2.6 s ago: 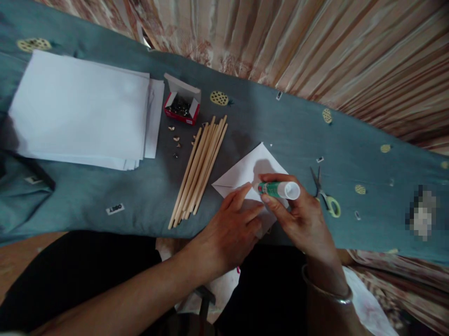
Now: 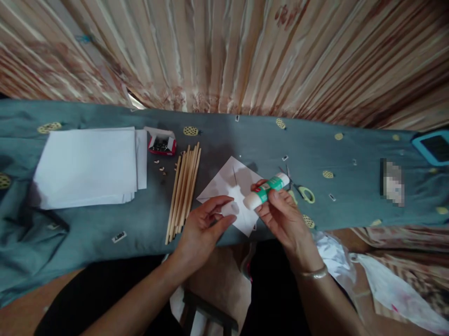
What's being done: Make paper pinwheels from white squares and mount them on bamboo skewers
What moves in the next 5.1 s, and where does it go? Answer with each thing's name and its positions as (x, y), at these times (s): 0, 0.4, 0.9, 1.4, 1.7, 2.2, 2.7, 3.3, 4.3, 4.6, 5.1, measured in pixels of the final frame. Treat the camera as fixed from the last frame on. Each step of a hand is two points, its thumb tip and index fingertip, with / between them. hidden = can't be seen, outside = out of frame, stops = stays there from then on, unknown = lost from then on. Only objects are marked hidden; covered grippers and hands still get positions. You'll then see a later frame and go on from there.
green and white glue stick: (267, 190) (258, 199) (245, 212) (181, 203) (155, 198) (150, 190) stops
left hand: (236, 216)/(233, 201) (240, 222)/(235, 205) (227, 230)/(224, 212) (165, 222)/(166, 207) (141, 215)/(141, 201) (224, 229)/(234, 217) (235, 219)/(238, 216) (232, 211)/(234, 213) stops
right hand: (269, 189)/(260, 186) (257, 203)/(253, 195) (244, 220)/(240, 209) (227, 227)/(226, 208) (256, 213)/(250, 200) (257, 228)/(248, 207) (254, 230)/(248, 206) (246, 206)/(245, 204) (245, 204)/(239, 204) (245, 205)/(237, 202) (243, 206)/(235, 197)

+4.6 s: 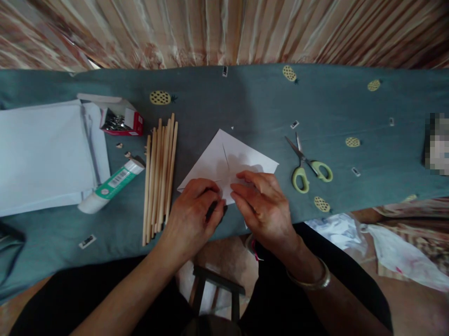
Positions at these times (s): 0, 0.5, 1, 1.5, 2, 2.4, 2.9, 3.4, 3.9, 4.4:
white paper square pinwheel: (229, 177) (229, 177) (229, 178) (230, 178) (229, 190) (223, 192) (221, 189) (222, 186) stops
left hand: (221, 199)/(222, 205) (221, 200)/(222, 205) (222, 200)/(222, 204) (227, 209)/(234, 200) (232, 230)/(234, 214) (221, 232)/(230, 226) (207, 227)/(211, 224) (206, 224)/(211, 222) (220, 233)/(232, 216) (218, 226)/(228, 211)
right hand: (237, 193)/(228, 189) (236, 195)/(225, 183) (242, 192)/(231, 177) (263, 182)/(256, 159) (263, 190)/(260, 188) (261, 197)/(261, 205) (259, 214)/(236, 208) (255, 214)/(241, 213) (237, 204)/(229, 198) (234, 198)/(228, 195)

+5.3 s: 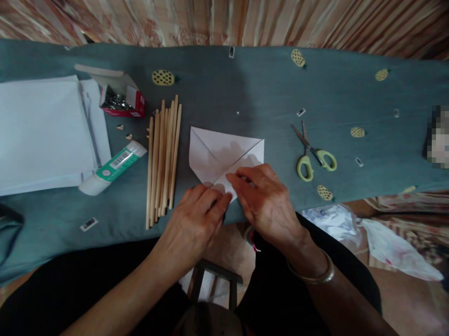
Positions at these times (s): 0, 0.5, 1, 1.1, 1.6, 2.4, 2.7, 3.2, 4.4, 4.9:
white paper square pinwheel: (225, 169) (225, 168) (225, 169) (225, 169) (227, 169) (236, 167) (238, 174) stops
left hand: (224, 209)/(232, 197) (224, 210)/(230, 199) (223, 209)/(230, 199) (223, 209)/(229, 201) (223, 210)/(232, 198) (211, 197)/(226, 182) (202, 185)/(220, 171) (224, 205)/(238, 190) (234, 217)/(238, 209) (230, 215)/(233, 209)
right hand: (236, 187)/(226, 179) (233, 187)/(226, 179) (233, 188)/(224, 178) (231, 187)/(223, 181) (260, 167)/(249, 150) (270, 162)/(264, 151) (273, 180)/(268, 171) (274, 186)/(266, 177) (270, 202)/(257, 196) (278, 197)/(257, 192)

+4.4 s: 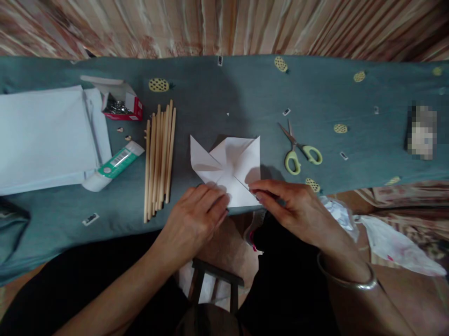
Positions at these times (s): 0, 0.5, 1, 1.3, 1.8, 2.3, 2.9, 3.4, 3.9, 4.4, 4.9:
white paper square pinwheel: (228, 172) (227, 170) (228, 171) (227, 171) (227, 171) (227, 170) (227, 170) (227, 170) (228, 169) (225, 163) (223, 164)
left hand: (226, 208)/(230, 201) (222, 207)/(225, 202) (220, 207)/(224, 202) (222, 209)/(224, 206) (224, 212)/(233, 198) (228, 210)/(236, 198) (228, 210)/(235, 198) (229, 208)/(235, 198) (226, 207)/(234, 198) (221, 201)/(230, 200) (219, 201)/(231, 199)
right hand: (259, 193)/(247, 189) (266, 189)/(247, 184) (258, 194)/(247, 191) (246, 190)/(242, 189) (240, 186)/(237, 187) (240, 181)/(237, 186) (236, 183)/(234, 189) (235, 184)/(231, 184) (234, 183)/(225, 177) (229, 180)/(224, 176) (226, 179)/(221, 173)

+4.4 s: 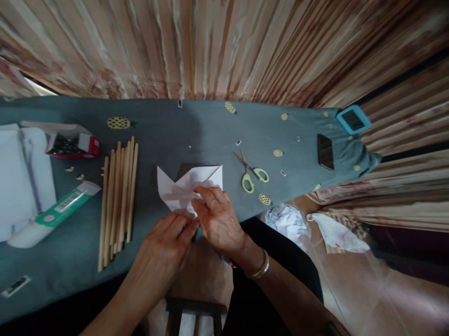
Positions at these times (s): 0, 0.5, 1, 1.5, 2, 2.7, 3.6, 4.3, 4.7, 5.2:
white paper square pinwheel: (191, 193) (188, 194) (192, 194) (191, 198) (193, 198) (194, 193) (189, 203) stops
left hand: (188, 232)/(197, 229) (186, 232)/(198, 227) (189, 235)/(198, 227) (190, 235)/(197, 227) (190, 236)/(196, 227) (172, 222)/(183, 210) (159, 217)/(173, 199) (199, 237)/(205, 225) (196, 238)/(203, 229) (196, 240)/(205, 229)
right hand: (195, 209)/(191, 205) (193, 208)/(189, 202) (198, 210)/(190, 206) (221, 195)/(206, 187) (219, 184)/(218, 164) (227, 185)/(224, 179) (224, 216)/(223, 216) (224, 217)/(219, 209) (224, 222)/(213, 218) (216, 224)/(207, 222)

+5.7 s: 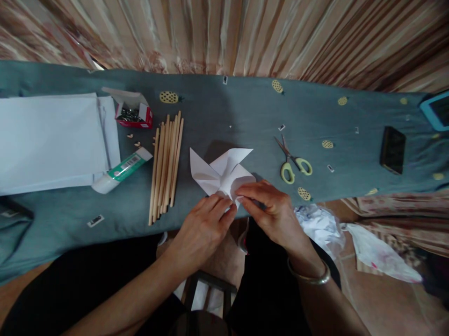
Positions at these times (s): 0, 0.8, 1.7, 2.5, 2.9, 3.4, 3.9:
right hand: (240, 198)/(233, 198) (236, 192)/(233, 195) (233, 193)/(230, 191) (232, 195)/(226, 186) (232, 195)/(225, 186) (231, 194)/(222, 183) (233, 193)/(226, 182)

